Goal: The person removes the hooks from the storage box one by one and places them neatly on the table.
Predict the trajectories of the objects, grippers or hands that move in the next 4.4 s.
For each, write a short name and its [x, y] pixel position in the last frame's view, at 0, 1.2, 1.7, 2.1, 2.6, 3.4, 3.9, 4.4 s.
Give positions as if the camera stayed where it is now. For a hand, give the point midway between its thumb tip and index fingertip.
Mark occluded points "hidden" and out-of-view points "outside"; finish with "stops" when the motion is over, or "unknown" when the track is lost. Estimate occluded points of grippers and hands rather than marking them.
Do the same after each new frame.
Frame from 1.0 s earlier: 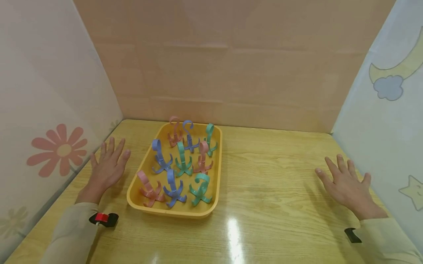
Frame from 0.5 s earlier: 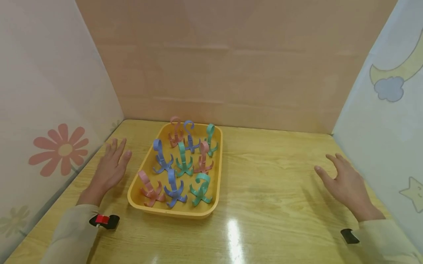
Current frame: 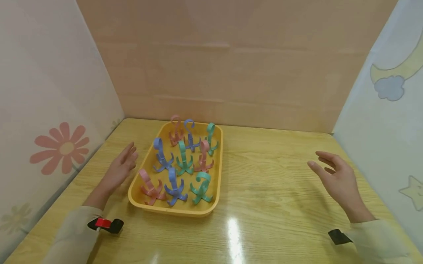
left hand: [134, 146] [149, 159] [149, 159] [148, 159] [147, 158] [145, 159] stops
right hand: [320, 158] [283, 164] [266, 169] [246, 174] [223, 179] [209, 179] [208, 182] [212, 177]

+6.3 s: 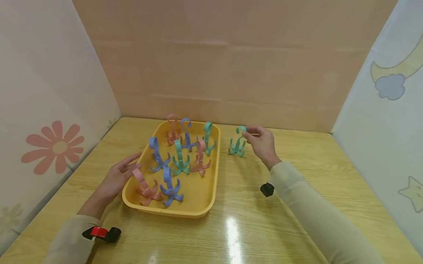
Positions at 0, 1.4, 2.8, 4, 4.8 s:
pink plastic hook: [200, 158] [200, 158] [200, 157] [209, 148] [242, 150]
right hand: [247, 132] [233, 140] [202, 147] [216, 138] [251, 139]

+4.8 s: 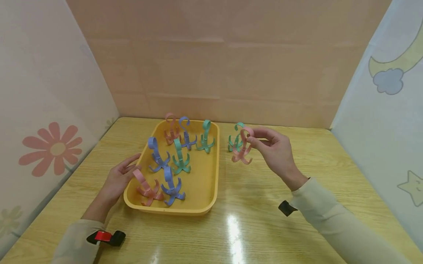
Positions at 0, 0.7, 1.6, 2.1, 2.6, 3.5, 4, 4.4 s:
pink plastic hook: [243, 147] [260, 145] [258, 138] stops
right hand: [252, 136] [269, 133] [266, 127] [265, 126] [269, 126] [230, 125] [214, 126] [211, 123]

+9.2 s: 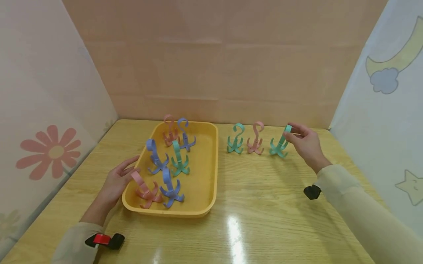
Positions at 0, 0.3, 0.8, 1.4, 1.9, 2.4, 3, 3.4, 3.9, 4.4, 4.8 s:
right hand: [291, 127] [289, 126] [287, 125] [286, 125] [289, 130] [290, 138] [263, 154] [235, 167] [195, 177] [172, 177] [165, 172]

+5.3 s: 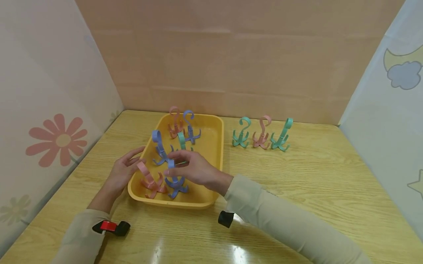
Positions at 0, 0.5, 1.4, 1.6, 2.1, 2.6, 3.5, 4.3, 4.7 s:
blue plastic hook: [174, 180] [175, 180] [176, 180] [176, 178] [187, 172] [220, 160] [294, 154] [308, 142] [305, 138]
right hand: [167, 166] [168, 168] [172, 169] [173, 168] [186, 160] [226, 147] [308, 141] [322, 128] [319, 124]

